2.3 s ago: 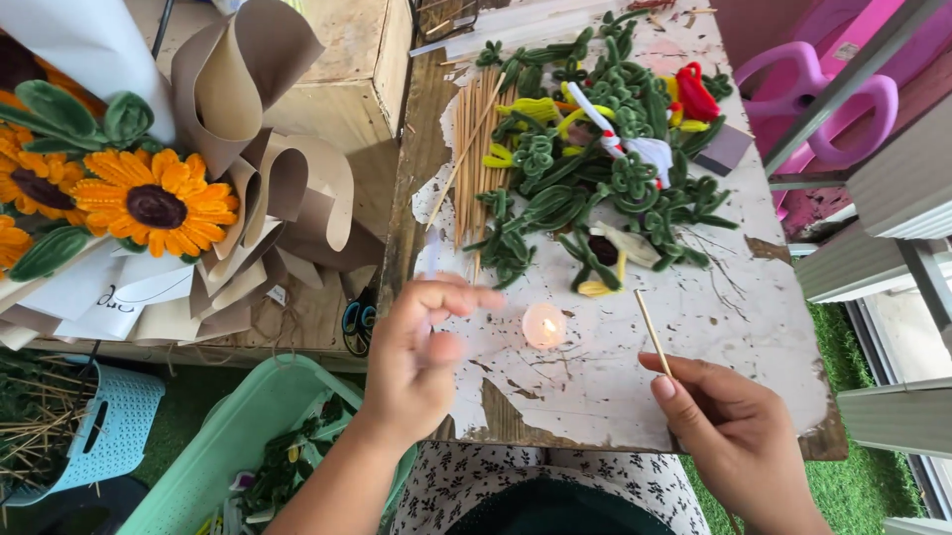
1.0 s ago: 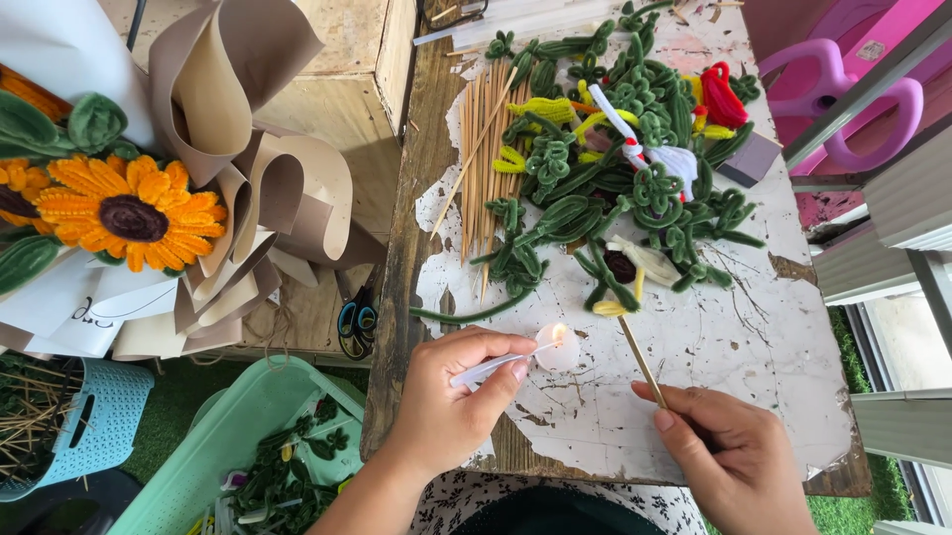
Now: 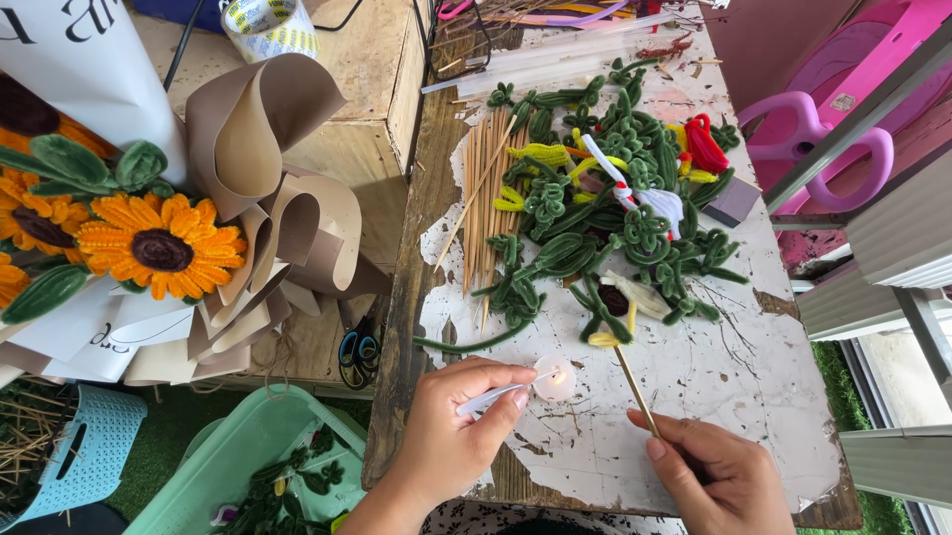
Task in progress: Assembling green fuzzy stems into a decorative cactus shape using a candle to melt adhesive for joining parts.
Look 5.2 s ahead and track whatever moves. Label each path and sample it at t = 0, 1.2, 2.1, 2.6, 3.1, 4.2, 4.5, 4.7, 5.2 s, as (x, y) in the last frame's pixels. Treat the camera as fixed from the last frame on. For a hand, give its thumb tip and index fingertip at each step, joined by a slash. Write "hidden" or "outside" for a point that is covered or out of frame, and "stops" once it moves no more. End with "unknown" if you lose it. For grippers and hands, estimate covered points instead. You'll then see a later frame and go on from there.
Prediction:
translucent glue stick: (494, 397) (495, 395) (495, 395) (494, 396) (495, 395) (545, 455) (565, 489) (568, 488) (561, 473)
wooden skewer: (644, 409) (640, 409) (638, 409) (639, 409) (639, 408) (647, 462) stops
left hand: (522, 391)/(536, 376) (521, 391)/(535, 379) (521, 393)/(535, 378) (520, 393)/(535, 379) (521, 392)/(535, 377) (588, 440)/(591, 438) (602, 458)/(605, 470) (603, 463)/(605, 469) (603, 443)/(580, 473)
right hand: (653, 443)/(634, 415) (651, 445)/(632, 417) (651, 446)/(631, 416) (650, 444)/(632, 417) (650, 445)/(633, 416) (662, 507)/(640, 455) stops

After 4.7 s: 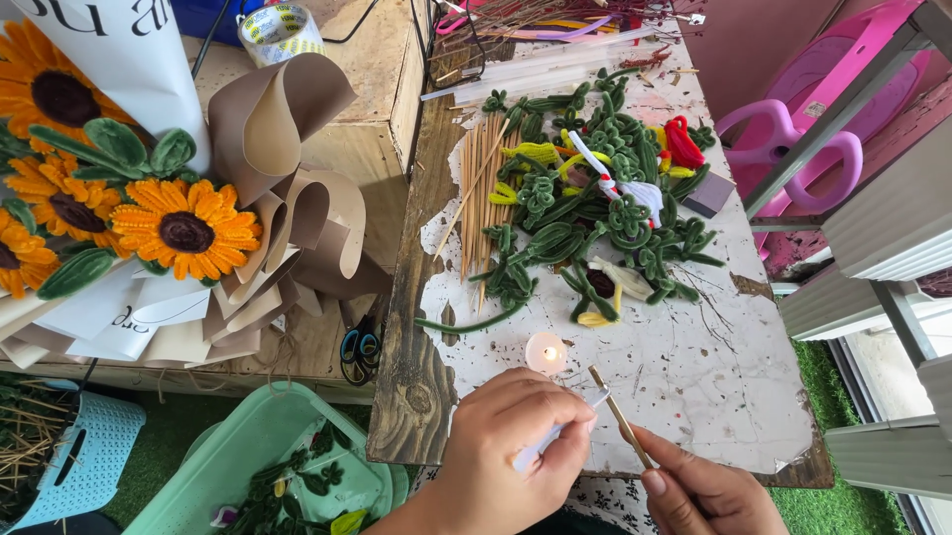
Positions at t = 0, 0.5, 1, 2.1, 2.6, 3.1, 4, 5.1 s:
translucent glue stick: (553, 432) (546, 417) (595, 456) (511, 193) (532, 292) (532, 315) (473, 340) (490, 352)
wooden skewer: (631, 434) (632, 429) (634, 418) (673, 400) (649, 418) (648, 426) (680, 407) (662, 404)
green pipe-cleaner leaf: (553, 242) (553, 242) (553, 242) (552, 215) (577, 334) (575, 350) (646, 319) (627, 323)
left hand: (584, 409)/(586, 414) (583, 390)/(563, 415) (618, 421)/(598, 453) (544, 241)/(527, 218) (591, 346)/(548, 314) (587, 368)/(547, 343) (471, 327)/(517, 331) (513, 348)/(515, 340)
right hand: (645, 478)/(628, 431) (647, 477)/(631, 428) (645, 460)/(631, 432) (686, 425)/(661, 404) (647, 435)/(629, 394) (616, 398)/(636, 431) (678, 412)/(664, 401) (659, 411)/(650, 398)

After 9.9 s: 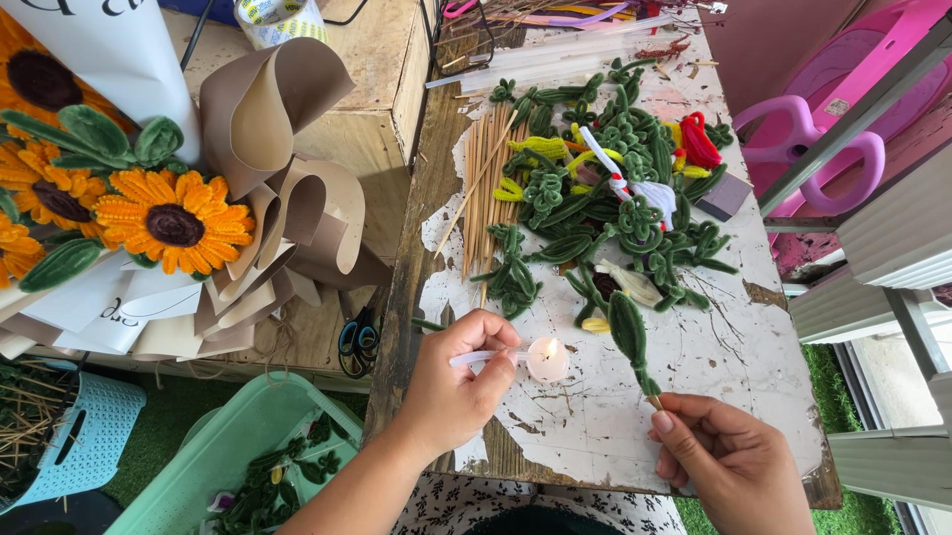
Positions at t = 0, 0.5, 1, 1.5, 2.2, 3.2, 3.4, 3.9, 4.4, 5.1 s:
translucent glue stick: (485, 355) (491, 355) (491, 354) (492, 354) (597, 487) (613, 439) (622, 432) (543, 212) (561, 204) (522, 186)
wooden skewer: (663, 413) (664, 414) (664, 415) (666, 417) (661, 428) (657, 429) (666, 429) (777, 449) (748, 423) (706, 389)
green pipe-cleaner leaf: (628, 328) (629, 330) (630, 330) (632, 331) (635, 317) (632, 298) (642, 299) (798, 299) (753, 278) (689, 252)
green pipe-cleaner leaf: (565, 214) (565, 214) (565, 214) (565, 214) (565, 214) (565, 214) (565, 214) hidden hidden (580, 256)
left hand: (510, 355)/(517, 351) (515, 353)/(519, 350) (516, 353)/(521, 350) (516, 353)/(522, 350) (624, 458)/(640, 459) (656, 447)/(636, 439) (659, 435)/(637, 433) (558, 232)/(569, 220) (526, 203)/(566, 189) (556, 224)/(538, 207)
right hand: (660, 420)/(651, 407) (661, 420)/(654, 407) (661, 421)/(654, 408) (663, 427)/(655, 410) (665, 440)/(658, 437) (662, 450)/(660, 433) (671, 452)/(669, 435) (772, 477)/(777, 455) (751, 449)/(752, 428) (708, 406)/(700, 382)

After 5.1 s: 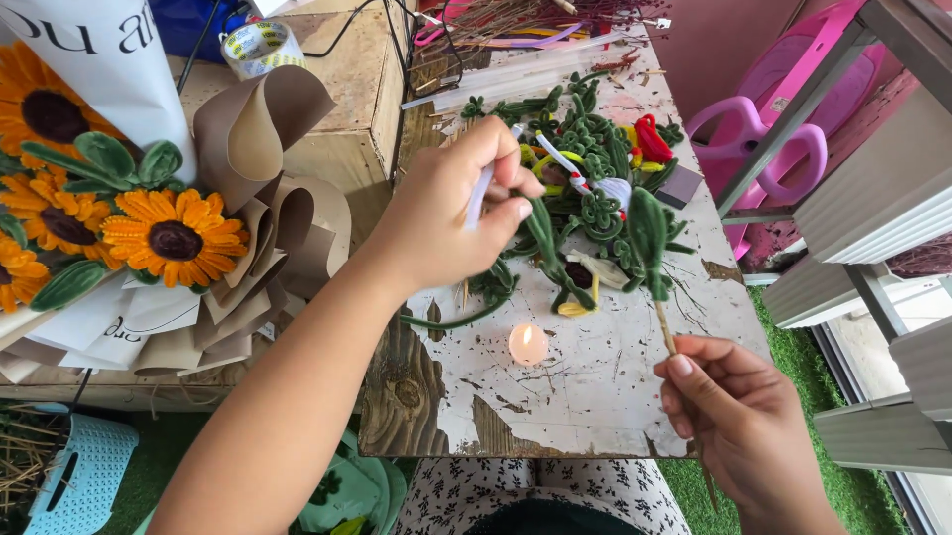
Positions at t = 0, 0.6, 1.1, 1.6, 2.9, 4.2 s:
translucent glue stick: (488, 175) (568, 277) (595, 302) (581, 255) (478, 361) (482, 359)
wooden skewer: (674, 354) (642, 360) (652, 358) (678, 373) (673, 377) (647, 371)
green pipe-cleaner leaf: (647, 232) hidden hidden (559, 329) (631, 262) (611, 267)
green pipe-cleaner leaf: (541, 230) (589, 325) (614, 317) (591, 334) (661, 296) (638, 298)
left hand: (521, 207)/(502, 191) (568, 296)/(588, 293) (582, 302)/(621, 296) (592, 303)/(581, 270) (466, 348)/(520, 340) (511, 353)/(515, 348)
right hand: (677, 368)/(668, 348) (636, 366)/(626, 347) (632, 362)/(638, 350) (628, 365)/(653, 374) (672, 389)/(669, 348) (645, 375)/(649, 379)

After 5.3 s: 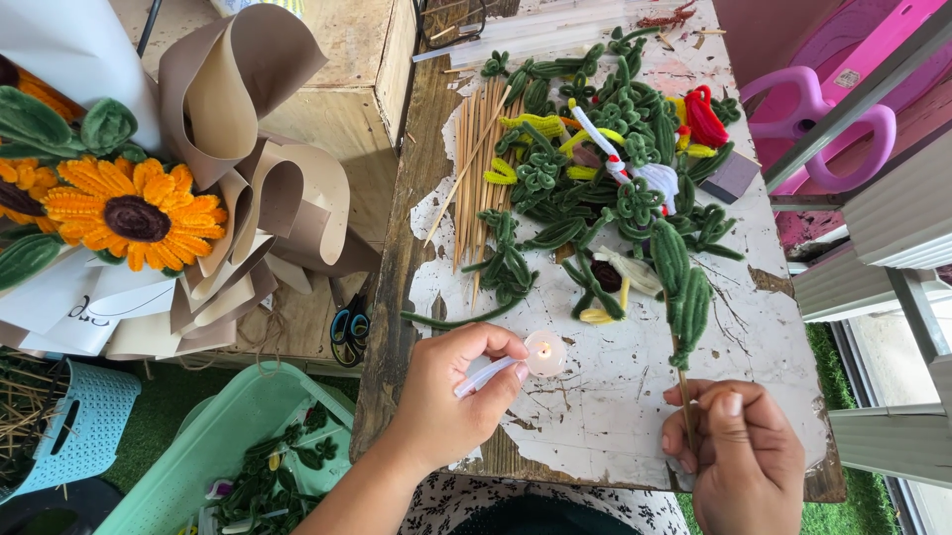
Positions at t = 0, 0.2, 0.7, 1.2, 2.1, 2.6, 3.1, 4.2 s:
translucent glue stick: (489, 372) (490, 371) (491, 371) (491, 373) (617, 445) (616, 438) (468, 345) (542, 302)
wooden skewer: (686, 401) (687, 401) (691, 394) (685, 394) (680, 418) (680, 421) (746, 434) (691, 389)
green pipe-cleaner leaf: (669, 259) (676, 259) (683, 256) (671, 260) (648, 275) (638, 275) (732, 273) (651, 234)
green pipe-cleaner leaf: (692, 311) (695, 310) (699, 311) (690, 314) (673, 332) (667, 337) (749, 354) (698, 290)
green pipe-cleaner leaf: (558, 233) (558, 233) (558, 233) (558, 233) (558, 233) (558, 233) (558, 233) (641, 341)
left hand: (522, 368)/(526, 361) (523, 368)/(526, 361) (525, 369)/(527, 362) (524, 369)/(527, 365) (645, 436)/(639, 438) (646, 434)/(635, 442) (530, 329)/(532, 329) (631, 376)/(556, 350)
right hand: (729, 393)/(709, 414) (740, 391)/(707, 412) (706, 392)/(696, 415) (674, 404)/(692, 426) (665, 436)/(689, 419) (673, 440)/(696, 442) (741, 457)/(795, 486) (678, 403)/(698, 376)

